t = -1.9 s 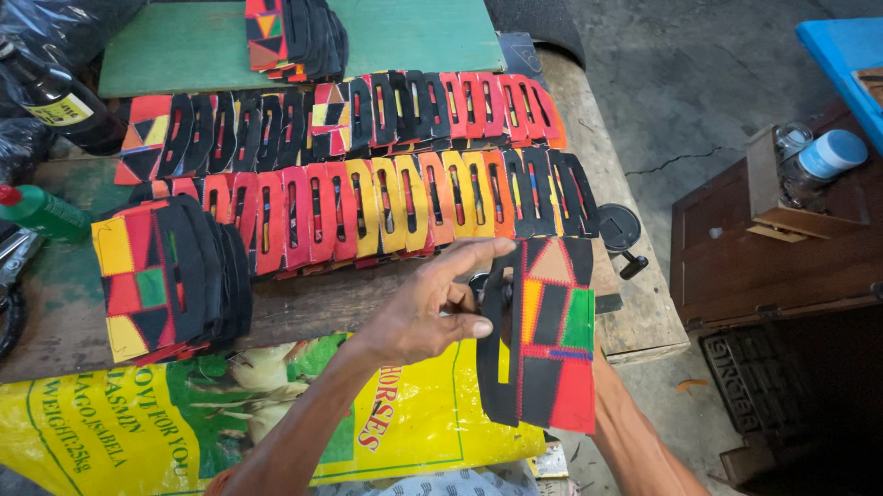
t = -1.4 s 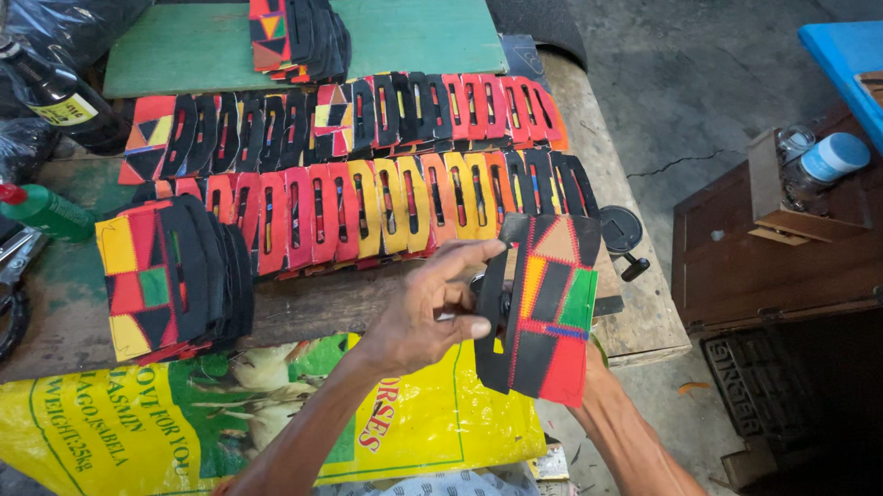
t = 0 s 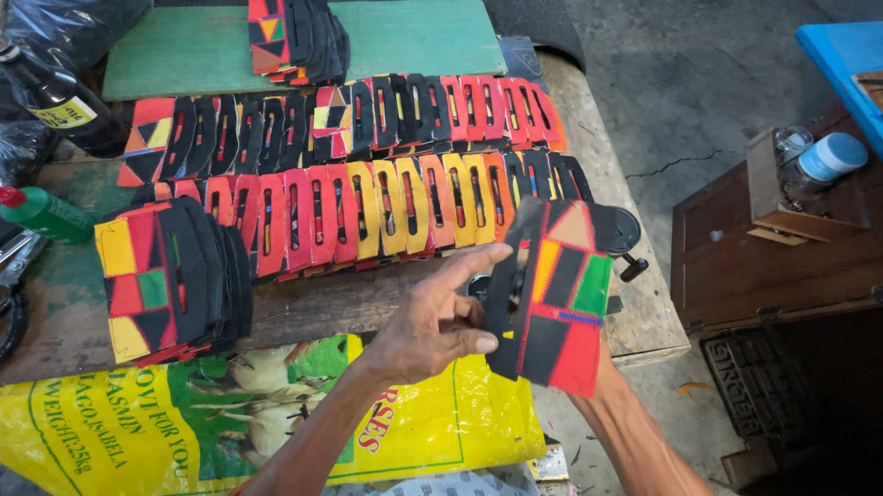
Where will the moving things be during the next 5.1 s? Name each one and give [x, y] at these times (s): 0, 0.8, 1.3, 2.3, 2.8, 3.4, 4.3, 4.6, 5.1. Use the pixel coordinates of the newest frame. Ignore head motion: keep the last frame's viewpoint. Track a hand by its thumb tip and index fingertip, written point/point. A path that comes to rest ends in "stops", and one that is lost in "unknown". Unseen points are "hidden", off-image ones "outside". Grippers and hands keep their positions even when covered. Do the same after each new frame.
patchwork leather panel with tan triangle and blue stitching: [555, 295] [555, 288] [575, 279] [578, 348] [567, 361] [498, 386] [313, 101] [324, 117] [322, 117]
left hand: [496, 346]/[502, 253] [498, 340]/[505, 240] [502, 320]/[500, 284] [495, 333]/[494, 317] [497, 329]/[503, 316] [469, 350]/[482, 331] [315, 140]/[330, 105] [325, 179]/[336, 153] [332, 171]/[327, 139]
right hand: [524, 295]/[519, 267] [521, 300]/[514, 268] [536, 302]/[551, 258] [547, 281]/[519, 283] [532, 337]/[509, 325] [554, 339]/[530, 314] [540, 302]/[537, 295] stops

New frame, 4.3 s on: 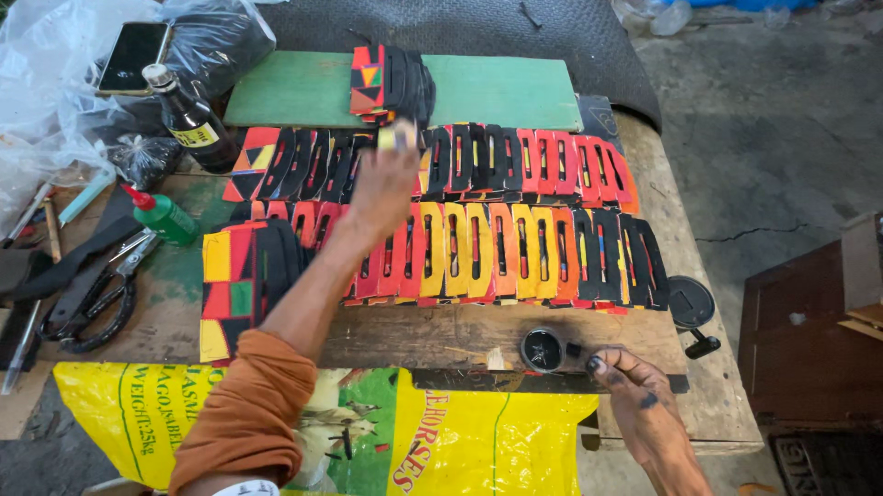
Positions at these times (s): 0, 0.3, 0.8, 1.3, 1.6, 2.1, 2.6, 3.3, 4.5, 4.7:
patchwork leather panel with yellow corners and green square: [237, 292] [237, 292] [237, 292] [237, 292] [237, 292] [237, 292] [237, 292] [238, 289] [387, 329] [420, 331]
small black-stained dye applicator: [595, 364] [593, 365] [591, 364] [594, 363] [591, 363] [593, 364] [590, 358] [553, 339] hidden hidden
left hand: [397, 185]/[415, 156] [401, 220]/[413, 197] [408, 213]/[407, 184] [409, 228]/[404, 211] [414, 223]/[407, 206] [417, 216]/[408, 203] [381, 171]/[374, 167] [246, 278]/[232, 221] [380, 325]/[379, 294] [414, 357]/[395, 284]
right hand: [599, 370]/[596, 362] [598, 369]/[595, 361] [598, 369]/[596, 362] [597, 366]/[596, 361] [596, 365]/[593, 361] [597, 367]/[595, 360] [598, 362]/[597, 354] [562, 349]/[561, 330] [544, 351]/[535, 349] [549, 349]/[542, 340]

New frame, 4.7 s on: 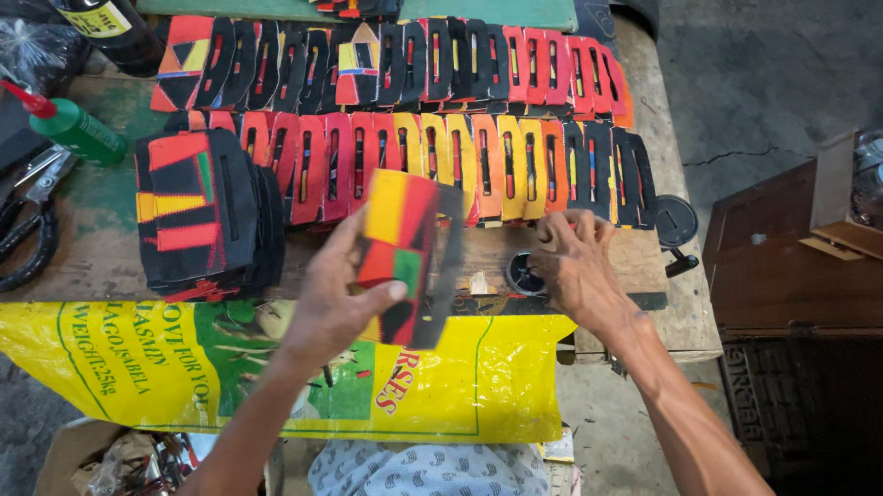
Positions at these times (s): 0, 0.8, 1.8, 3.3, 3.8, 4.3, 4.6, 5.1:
patchwork leather panel with yellow corners and green square: [407, 260] [515, 304] [526, 304] [547, 268] [567, 257] [565, 242] [573, 232] [586, 228]
left hand: [402, 288]/[376, 207] [502, 334]/[505, 276] [510, 337]/[515, 278] [527, 304]/[532, 236] [546, 301]/[545, 236] [542, 280]/[535, 226] [553, 300]/[541, 223] [562, 296]/[548, 211]
right hand: [543, 276]/[536, 267] [552, 276]/[544, 258] [564, 279]/[552, 260] [573, 300]/[557, 270] [588, 281]/[579, 257] [582, 300]/[559, 264] [583, 292]/[572, 257] [585, 297]/[570, 270]

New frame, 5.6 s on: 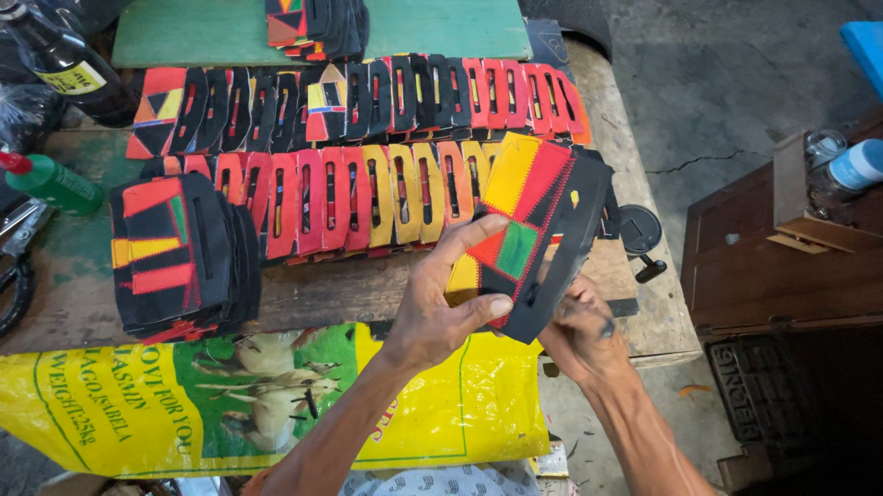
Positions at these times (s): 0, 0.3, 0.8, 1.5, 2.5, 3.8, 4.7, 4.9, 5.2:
patchwork leather panel with yellow corners and green square: [528, 240] [532, 238] [562, 240] [451, 220] [507, 268] [587, 326] [571, 327] stops
left hand: [515, 309]/[504, 225] [513, 307]/[507, 226] [515, 309]/[519, 244] [423, 273]/[416, 242] [437, 303]/[449, 233] [490, 285]/[497, 266] [505, 312]/[518, 264] stops
right hand: [553, 307]/[541, 280] [553, 308]/[542, 281] [556, 321]/[534, 272] [525, 262]/[528, 258] [520, 291]/[519, 256] [560, 267]/[556, 233] [568, 261]/[557, 235] [567, 264]/[553, 240] [569, 262]/[554, 243]

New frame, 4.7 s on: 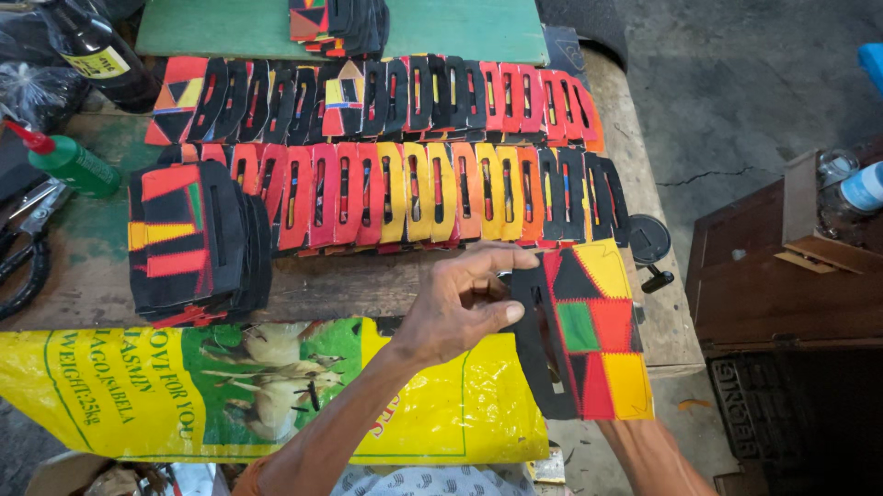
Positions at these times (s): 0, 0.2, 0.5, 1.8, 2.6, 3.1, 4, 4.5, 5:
patchwork leather panel with yellow corners and green square: [582, 331] [581, 332] [578, 334] [563, 336] [558, 329] [561, 322] [567, 320] [575, 307] [580, 313]
left hand: [517, 313]/[532, 266] [518, 311]/[532, 262] [520, 309]/[538, 264] [515, 336]/[533, 264] [511, 324]/[525, 253] [517, 334]/[525, 259] [523, 334]/[534, 249] [521, 331]/[534, 251] [520, 343]/[539, 255]
right hand: [580, 266]/[570, 240] [579, 269]/[566, 245] [581, 268]/[566, 248] [568, 299]/[544, 294] [566, 305]/[537, 296] [562, 321]/[540, 310] [558, 323]/[541, 303] [573, 310]/[555, 289] [581, 288]/[560, 266]

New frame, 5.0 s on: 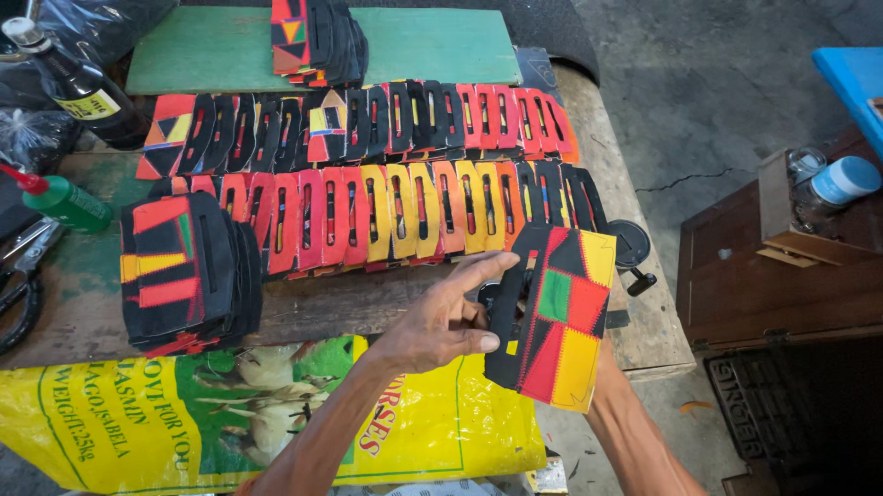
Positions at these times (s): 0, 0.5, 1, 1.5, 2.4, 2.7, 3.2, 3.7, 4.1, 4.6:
patchwork leather panel with yellow corners and green square: [553, 316] [551, 306] [556, 292] [565, 292] [584, 307] [573, 301] [569, 300] [575, 293] [588, 327] [574, 362]
left hand: [498, 348]/[513, 262] [498, 336]/[511, 252] [503, 339]/[510, 258] [499, 341]/[516, 255] [501, 356]/[526, 261] [497, 351]/[522, 258] [498, 351]/[522, 251] [505, 312]/[492, 261] [498, 307]/[502, 302] [494, 318]/[501, 303]
right hand: [560, 293]/[539, 273] [536, 317]/[528, 292] [532, 300]/[527, 281] [530, 330]/[527, 295] [584, 301]/[565, 275] [568, 298]/[547, 285] [548, 318]/[534, 304] [544, 320]/[558, 275] [555, 326]/[566, 293] [549, 336]/[546, 312]

